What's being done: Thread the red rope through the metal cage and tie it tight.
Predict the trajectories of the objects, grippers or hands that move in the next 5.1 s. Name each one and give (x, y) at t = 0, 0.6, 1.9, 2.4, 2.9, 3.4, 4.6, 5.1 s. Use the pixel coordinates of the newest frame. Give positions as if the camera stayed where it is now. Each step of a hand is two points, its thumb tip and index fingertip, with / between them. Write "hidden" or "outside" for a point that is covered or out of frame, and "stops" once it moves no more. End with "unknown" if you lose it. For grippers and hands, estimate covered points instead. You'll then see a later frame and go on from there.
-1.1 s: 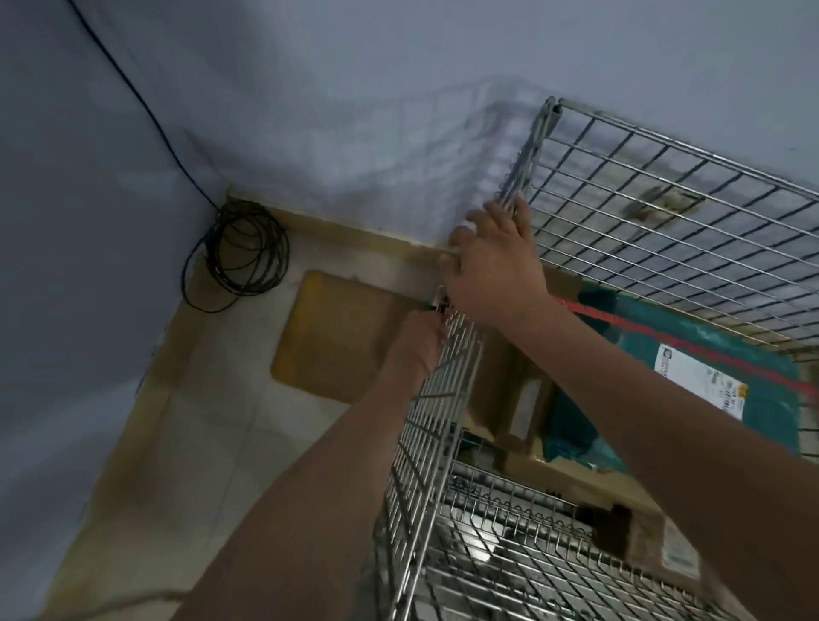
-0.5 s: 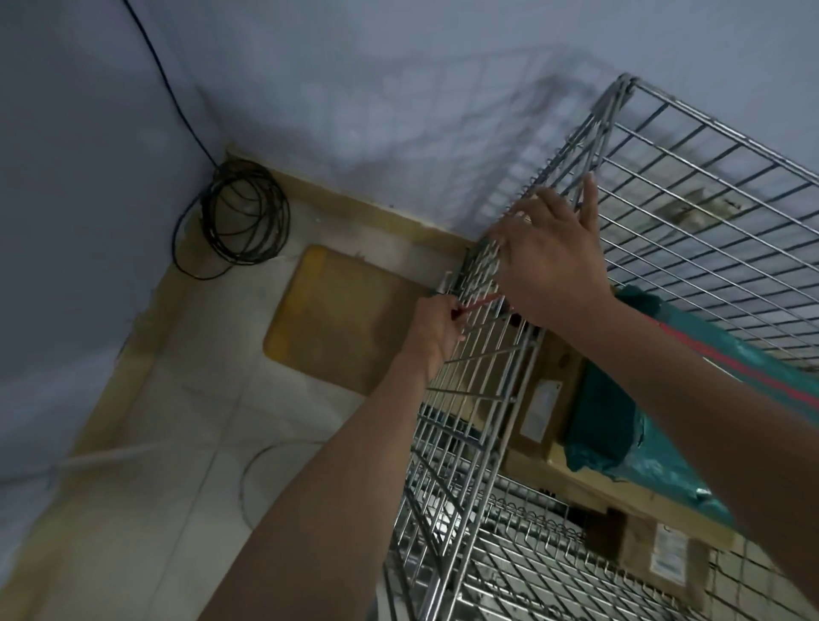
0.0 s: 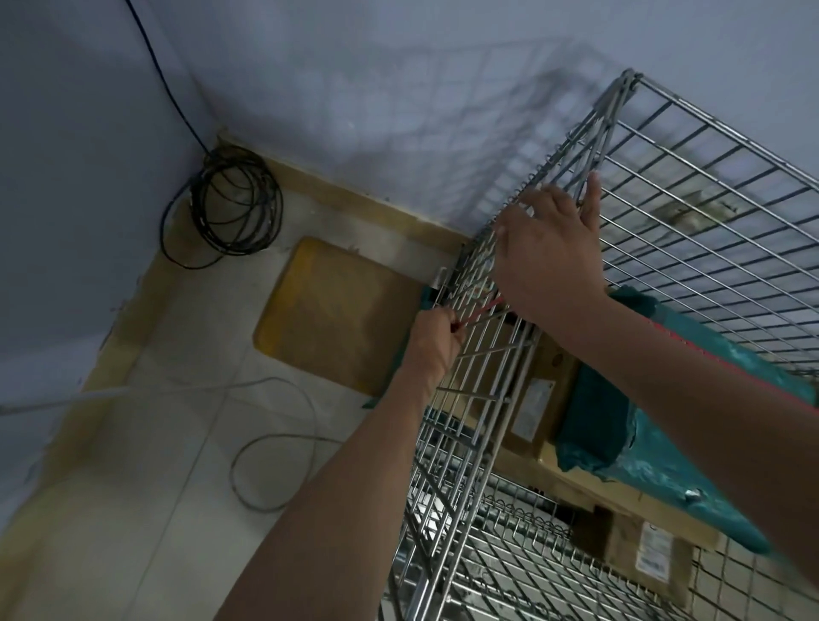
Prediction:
red rope: (479, 314) (479, 306) (471, 321) (469, 322) (458, 322) (462, 316) (466, 329) (466, 330)
left hand: (445, 326)/(457, 328) (443, 332)/(446, 335) (450, 339)/(451, 348) (457, 340)/(452, 348) (453, 344)/(458, 345) (441, 331)/(441, 337) (444, 341)/(450, 339) (446, 347)/(455, 348)
right hand: (510, 232)/(514, 227) (509, 211)/(504, 203) (504, 229)/(514, 226) (505, 231)/(515, 224) (507, 236)/(515, 232) (501, 238)/(514, 239) (487, 244)/(493, 258) (489, 246)/(499, 266)

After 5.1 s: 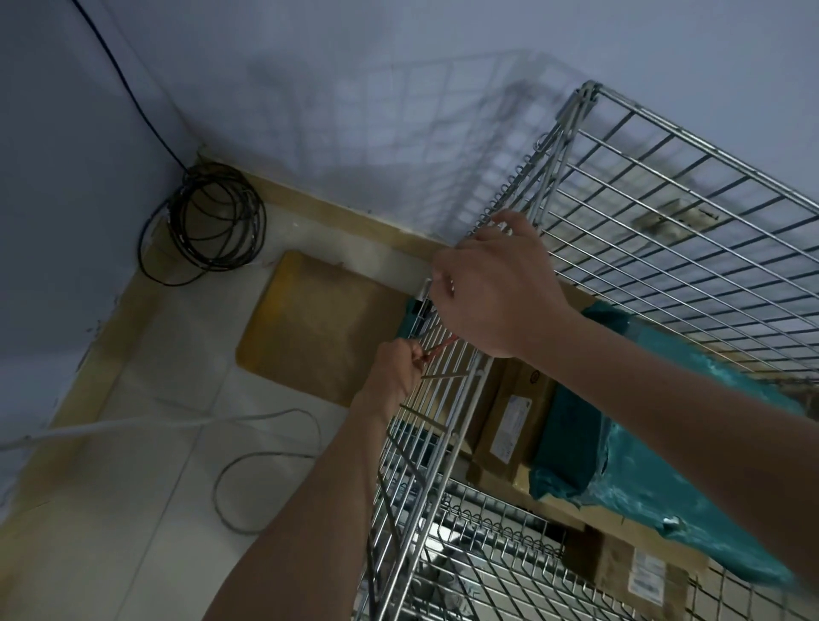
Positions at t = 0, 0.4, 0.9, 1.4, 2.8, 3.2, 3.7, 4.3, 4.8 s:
red rope: (440, 347) (566, 386) outside outside outside outside (803, 479) (776, 468) (803, 466)
right hand: (443, 267)/(457, 286) (446, 273)/(464, 291) (746, 372)/(724, 337) outside outside outside outside outside outside

